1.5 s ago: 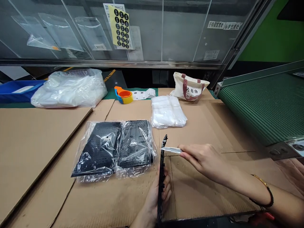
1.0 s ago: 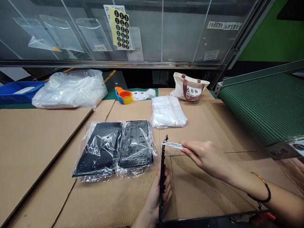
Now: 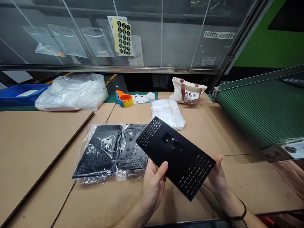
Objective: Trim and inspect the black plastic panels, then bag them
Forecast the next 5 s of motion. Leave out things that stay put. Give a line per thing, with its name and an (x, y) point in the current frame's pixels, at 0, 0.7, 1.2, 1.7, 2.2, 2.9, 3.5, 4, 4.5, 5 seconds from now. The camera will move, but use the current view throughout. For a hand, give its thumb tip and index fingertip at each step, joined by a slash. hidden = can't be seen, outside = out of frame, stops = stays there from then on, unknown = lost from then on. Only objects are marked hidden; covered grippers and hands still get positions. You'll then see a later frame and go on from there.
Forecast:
black perforated plastic panel: (175, 158) (182, 144) (183, 142) (182, 139) (177, 137) (178, 138) (180, 135) (179, 135) (178, 138) (205, 121)
left hand: (167, 160)/(159, 144) (167, 157)/(154, 133) (166, 156)/(154, 133) (160, 146)/(154, 131) (159, 146)/(147, 131) (155, 148)/(148, 131) (158, 149)/(146, 133) (159, 148)/(147, 132) (155, 148)/(144, 131) (174, 165)/(192, 161)
right hand: (221, 151)/(185, 149) (205, 129)/(191, 134) (205, 128)/(191, 132) (212, 129)/(193, 132) (210, 132)/(189, 134) (199, 137)/(200, 127) (193, 140)/(209, 124) (191, 139)/(207, 123) (192, 139)/(190, 137) (215, 125)/(212, 125)

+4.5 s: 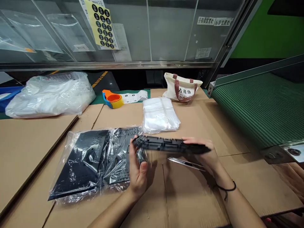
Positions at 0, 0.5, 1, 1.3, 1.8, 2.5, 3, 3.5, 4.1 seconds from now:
black perforated plastic panel: (171, 145) (200, 122) (199, 124) (202, 124) (188, 135) (184, 135) (195, 129) (183, 145) (179, 157)
clear plastic bag: hidden hidden hidden (161, 115) (158, 116) (158, 116) (157, 116) (161, 117) (163, 129)
left hand: (144, 160)/(132, 140) (164, 186)/(185, 181) (155, 129)/(156, 131) (157, 125)/(155, 124) (160, 124)/(158, 122) (149, 106)/(154, 109) (155, 118)/(155, 117) (162, 121)/(155, 129) (165, 131)/(164, 128)
right hand: (187, 145)/(185, 142) (212, 127)/(209, 126) (211, 130)/(204, 130) (214, 130)/(206, 128) (197, 143)/(196, 149) (190, 144)/(188, 149) (213, 135)/(204, 131) (200, 150)/(197, 147) (189, 170)/(186, 165)

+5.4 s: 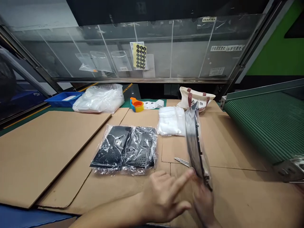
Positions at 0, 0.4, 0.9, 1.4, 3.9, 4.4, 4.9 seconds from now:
black perforated plastic panel: (197, 147) (167, 150) (181, 146) (139, 146) stops
clear plastic bag: (196, 141) (173, 146) (186, 144) (138, 146) (141, 147) stops
black perforated plastic panel: hidden hidden hidden hidden outside (188, 128) (188, 153)
left hand: (190, 205)/(191, 170) (171, 162)/(174, 155) (168, 173)/(172, 158) (128, 162)/(127, 148) unknown
right hand: (191, 173)/(191, 157) (183, 180)/(174, 168) (174, 176)/(174, 164) (149, 140)/(149, 142) outside (186, 145)/(183, 142) (215, 139)/(196, 144)

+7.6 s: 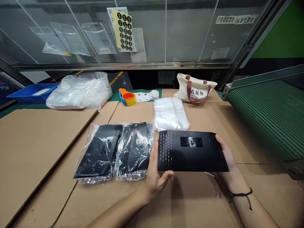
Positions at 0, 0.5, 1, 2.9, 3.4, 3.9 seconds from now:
right hand: (212, 136)/(205, 137) (208, 137)/(202, 139) (229, 137)/(200, 143) unknown

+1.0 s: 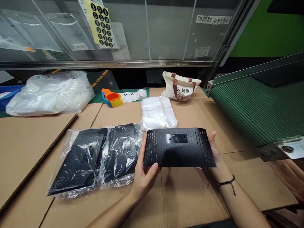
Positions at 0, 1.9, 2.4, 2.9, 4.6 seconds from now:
left hand: (156, 161)/(145, 139) (160, 178)/(133, 150) (161, 176)/(134, 150) (160, 176)/(134, 149) (156, 172)/(139, 145)

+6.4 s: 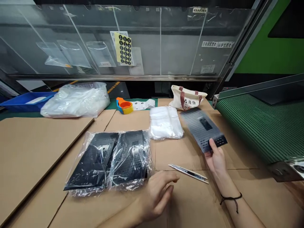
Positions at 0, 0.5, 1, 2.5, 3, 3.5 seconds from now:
black perforated plastic panel: (203, 129) (236, 133) (273, 179) (183, 135) (197, 130) (183, 148)
clear plastic bag: hidden hidden (167, 122) (161, 122) (163, 122) hidden
left hand: (170, 188)/(180, 179) (170, 152)/(170, 154) (162, 136)/(163, 138) (161, 114)/(159, 113) (152, 113)/(152, 114) unknown
right hand: (209, 139)/(207, 137) (224, 144)/(215, 143) (221, 143)/(224, 148) (192, 150)/(195, 151) (202, 145)/(205, 143) (205, 152)/(206, 151)

